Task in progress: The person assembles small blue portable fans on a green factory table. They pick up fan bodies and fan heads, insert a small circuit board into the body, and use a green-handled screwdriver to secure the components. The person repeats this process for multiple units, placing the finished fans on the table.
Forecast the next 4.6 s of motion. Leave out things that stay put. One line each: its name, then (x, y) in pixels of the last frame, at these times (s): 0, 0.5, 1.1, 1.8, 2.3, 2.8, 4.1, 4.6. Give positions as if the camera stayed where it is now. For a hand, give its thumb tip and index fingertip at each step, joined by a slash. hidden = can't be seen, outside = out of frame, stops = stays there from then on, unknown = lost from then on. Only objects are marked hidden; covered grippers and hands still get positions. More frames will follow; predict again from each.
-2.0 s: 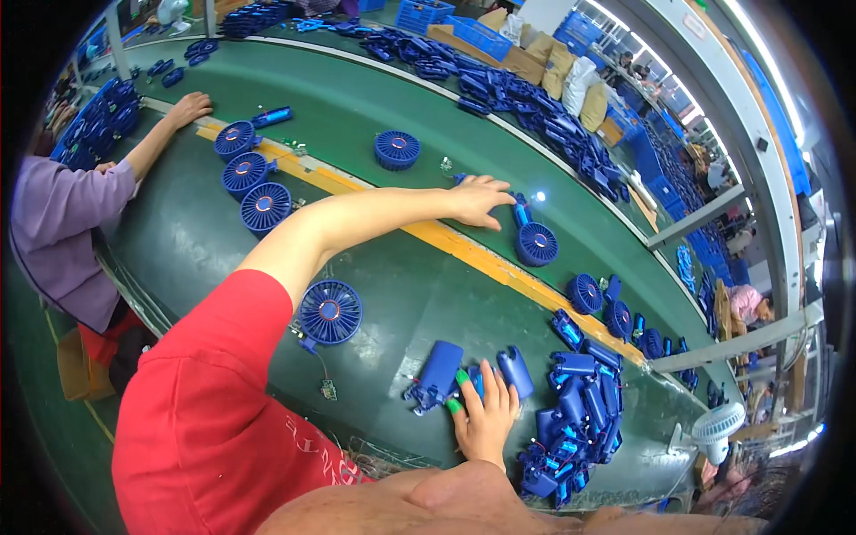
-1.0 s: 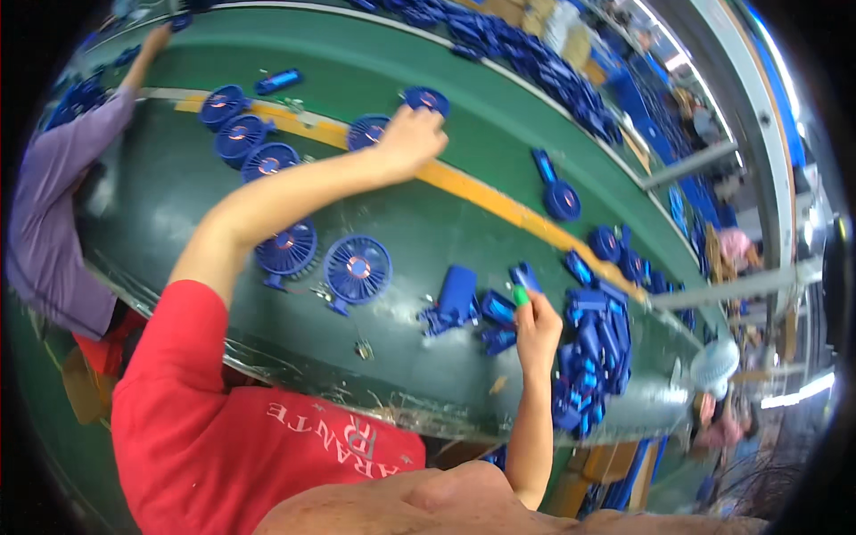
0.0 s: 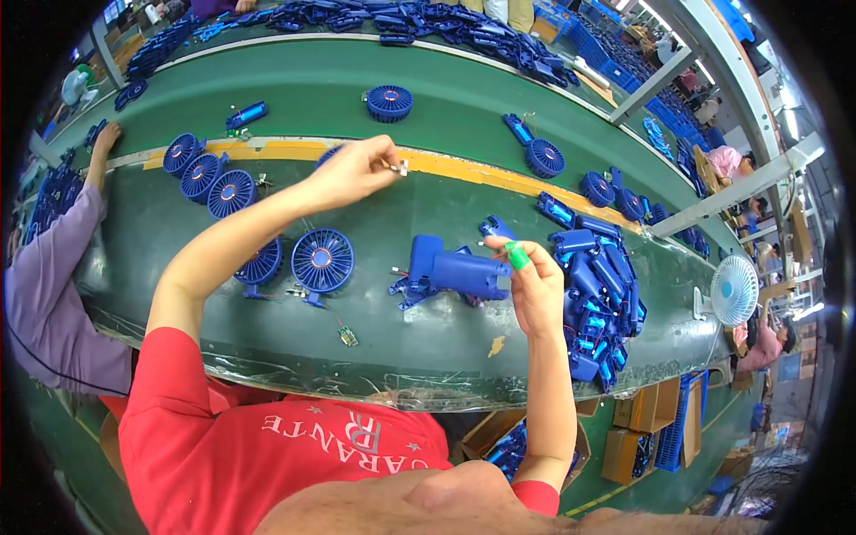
blue fan head: (330, 156) hidden hidden (469, 182) (513, 150) stops
blue fan body: (471, 274) (459, 271) (454, 274) (503, 146) (536, 135) stops
blue fan head: (389, 103) (389, 103) (389, 103) (439, 111) (460, 116) (388, 111) (422, 263) (417, 266)
blue fan body: (476, 288) (476, 288) (476, 288) (476, 288) (480, 270) (515, 272) (454, 297) (457, 297)
left hand: (391, 175)/(391, 170) (426, 224)/(430, 211) (432, 238)/(436, 225) (498, 124)/(497, 122) (470, 133)/(462, 105) (426, 150)/(428, 138) (459, 252)/(467, 246) (458, 257)/(459, 240)
right hand: (513, 250)/(501, 246) (459, 239)/(453, 238) (451, 242)/(441, 241) (518, 271)/(521, 255) (475, 320)/(481, 305) (534, 271)/(539, 255) (472, 266)/(467, 265) (467, 266)/(462, 265)

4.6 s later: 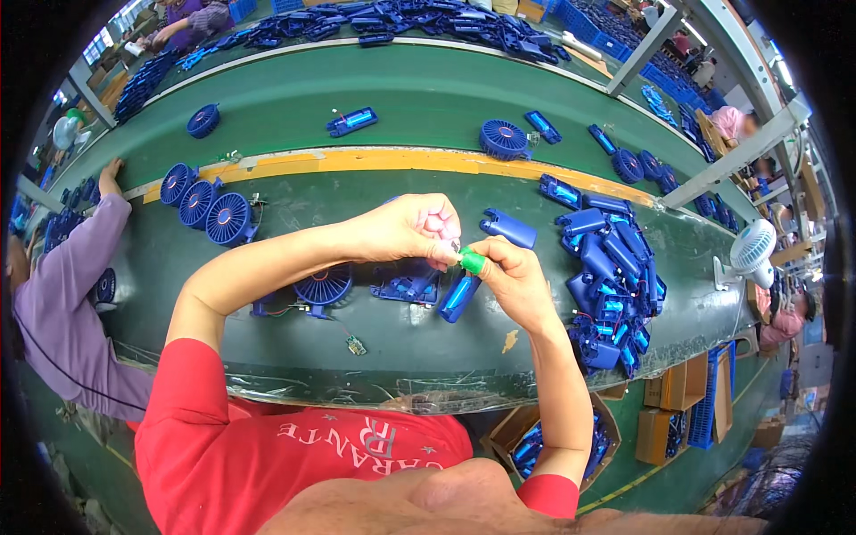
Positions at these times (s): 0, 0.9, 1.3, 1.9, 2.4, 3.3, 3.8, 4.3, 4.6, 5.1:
blue fan head: (416, 267) (500, 126) stops
blue fan body: (459, 296) (465, 107) stops
blue fan body: (352, 122) (352, 122) (353, 115) (386, 140) (452, 226) (448, 314) (431, 227) (413, 98) (397, 101) (397, 101)
blue fan head: (203, 120) (203, 120) (203, 120) (216, 112) (250, 128) (408, 216) (387, 218) (397, 126) (407, 128) (407, 128)
blue fan body: (508, 229) (508, 229) (508, 229) (508, 229) (508, 229) (508, 229) (505, 226) (503, 224) (501, 220) (504, 288)
left hand: (454, 254)/(455, 236) (275, 123)/(279, 106) (258, 104)/(256, 85) (281, 117)/(275, 106) (374, 150)/(376, 139) (437, 261)/(448, 251) (444, 200)/(443, 189) (408, 147)/(409, 122) (329, 251)/(324, 229) (356, 361)/(369, 341)
right hand: (466, 262)/(462, 262) (427, 185)/(429, 166) (382, 127)/(383, 106) (421, 138)/(425, 134) (478, 210)/(469, 216) (454, 270)/(448, 272) (488, 217)/(488, 204) (493, 249)/(491, 239) (499, 243)/(501, 235) (514, 257)/(512, 245)

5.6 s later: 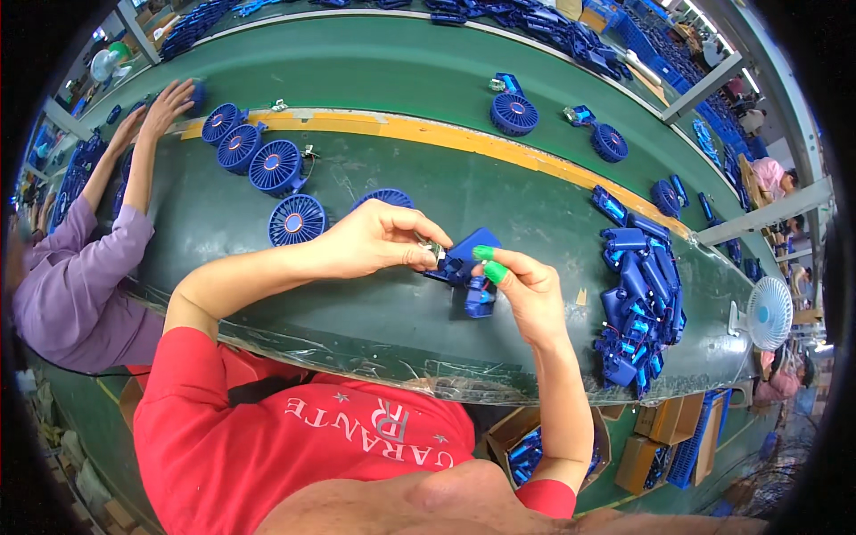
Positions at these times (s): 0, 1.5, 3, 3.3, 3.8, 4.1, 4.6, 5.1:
blue fan head: (384, 202) (425, 111) (566, 139) stops
blue fan body: (480, 297) (445, 76) (574, 111) stops
blue fan head: (297, 222) (297, 222) (382, 275) (382, 275) (381, 277) (382, 279) (382, 280) (467, 141)
blue fan body: (448, 274) (447, 273) (463, 276) (461, 279) (459, 283) (461, 287) (462, 292) (506, 111)
blue fan body: (471, 249) (463, 247) (539, 297) stops
left hand: (429, 261)/(446, 247) (429, 90)/(427, 74) (435, 249)/(447, 238) (434, 250)/(446, 239) (437, 252)/(447, 241) (434, 257)/(440, 246) (438, 265)/(445, 250) (372, 151)/(379, 114)
right hand: (488, 269)/(479, 253) (453, 243)/(456, 218) (463, 255)/(458, 247) (461, 257)/(456, 250) (459, 257)/(454, 260) (457, 264)/(450, 266) (457, 269)/(451, 270) (523, 331)/(521, 300)

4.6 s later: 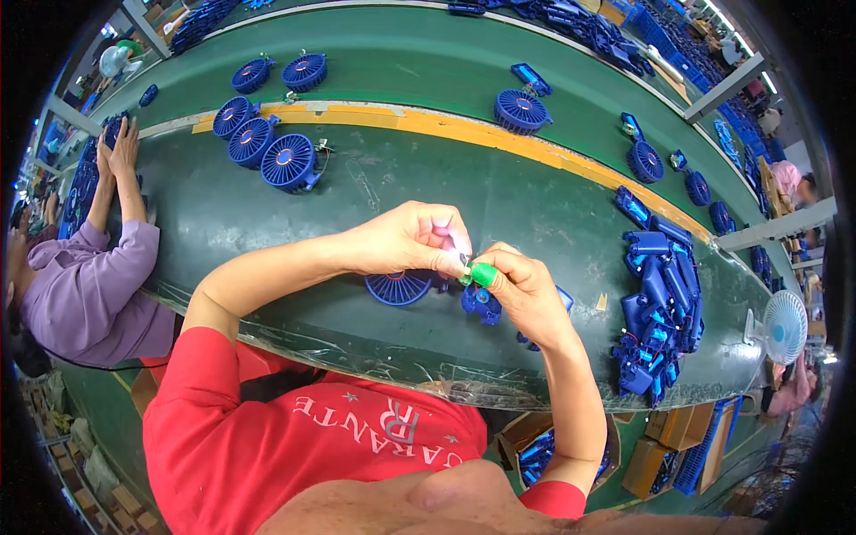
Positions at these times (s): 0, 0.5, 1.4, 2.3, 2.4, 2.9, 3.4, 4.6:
blue fan head: (397, 284) (489, 137) stops
blue fan body: (481, 302) (568, 115) stops
blue fan body: (563, 302) (563, 302) (545, 288) (521, 279) (517, 273) (490, 305) stops
blue fan head: (288, 162) (288, 162) (332, 172) (367, 186) (369, 189) (421, 205) stops
left hand: (456, 268)/(465, 252) (389, 145)/(396, 106) (397, 206)/(419, 194) (425, 233)/(438, 220) (428, 245)/(442, 229) (470, 262)/(489, 252) (470, 264)/(485, 251) (470, 266)/(476, 253)
right hand: (477, 272)/(470, 273) (541, 336)/(541, 304) (550, 308)/(564, 270) (524, 255)/(534, 246) (523, 255)/(527, 249) (496, 278)/(492, 265) (499, 277)/(495, 261) (484, 268)/(477, 274)

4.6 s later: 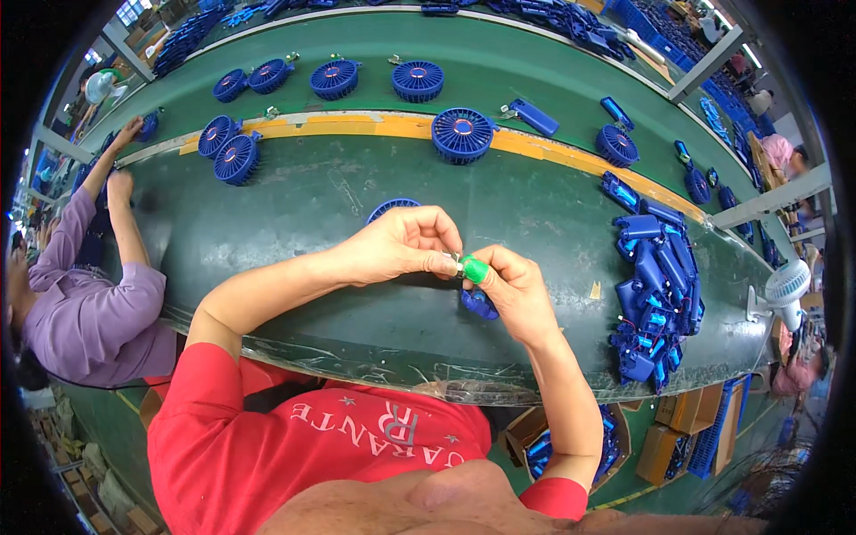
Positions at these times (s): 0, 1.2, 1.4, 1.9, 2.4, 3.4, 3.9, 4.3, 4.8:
blue fan body: (479, 302) (640, 164) stops
blue fan head: (393, 210) (619, 127) stops
blue fan head: (417, 80) (436, 82) (438, 94) (413, 104) (415, 108) (470, 247) hidden hidden hidden
blue fan body: hidden hidden hidden hidden hidden (568, 246) (520, 298) (526, 309) (538, 301)
bunch of blue fan bodies: (647, 348) (631, 330) (614, 313) (563, 287) (552, 300) stops
left hand: (453, 265)/(459, 252) (464, 58)/(462, 41) (465, 82)/(450, 78) (459, 129)/(445, 120) (441, 163)/(447, 156) (502, 232)/(510, 223) (512, 252)/(523, 244) (507, 261)/(513, 248) (520, 254)/(522, 240)
right hand: (468, 266)/(463, 272) (641, 343)/(668, 336) (619, 318)/(648, 308) (560, 319)/(584, 298) (574, 248)/(584, 235) (581, 236)/(583, 230) (531, 257)/(521, 258) (524, 269)/(519, 272) (529, 257)/(523, 260)

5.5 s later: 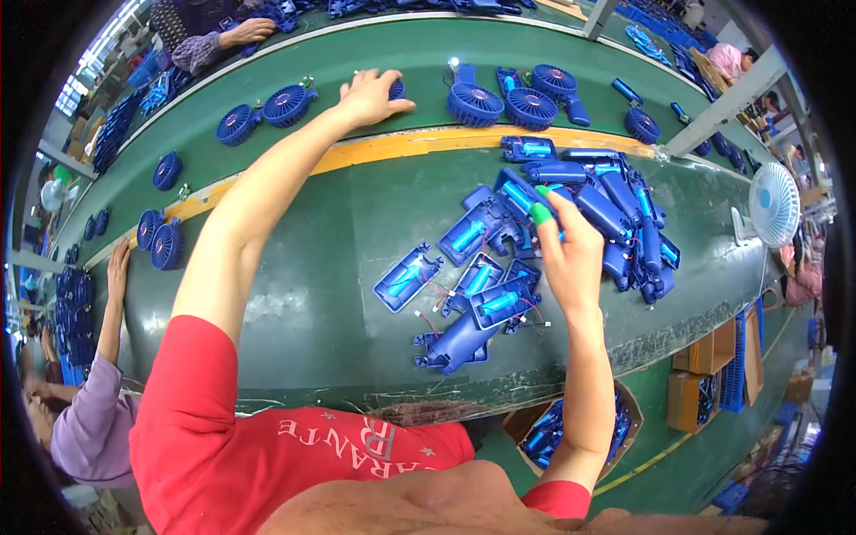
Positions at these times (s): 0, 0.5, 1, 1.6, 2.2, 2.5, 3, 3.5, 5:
blue fan head: (392, 90) (291, 140) (288, 166) (209, 205) (202, 208) stops
blue fan head: (286, 104) (286, 104) (286, 104) (286, 104) (340, 82) (356, 89) (286, 121) (271, 160) (368, 159)
blue fan body: (519, 194) (387, 221) (387, 221) (387, 221) (402, 206) (430, 184) (451, 174) (428, 240) (427, 101)
left hand: (411, 104)/(397, 76) (345, 145)/(350, 131) (330, 208)/(344, 188) (239, 247)/(247, 235) (393, 111)/(388, 71) (372, 105)/(358, 84) (343, 145)/(350, 131) (355, 183)/(358, 170) (416, 81)/(412, 78)
right hand: (536, 217)/(546, 193) (501, 245)/(503, 233) (430, 254)/(430, 243) (440, 242)/(438, 232) (421, 253)/(404, 224) (481, 191)/(476, 159) (445, 220)/(441, 210) (424, 204)/(422, 199) (435, 250)/(415, 219)

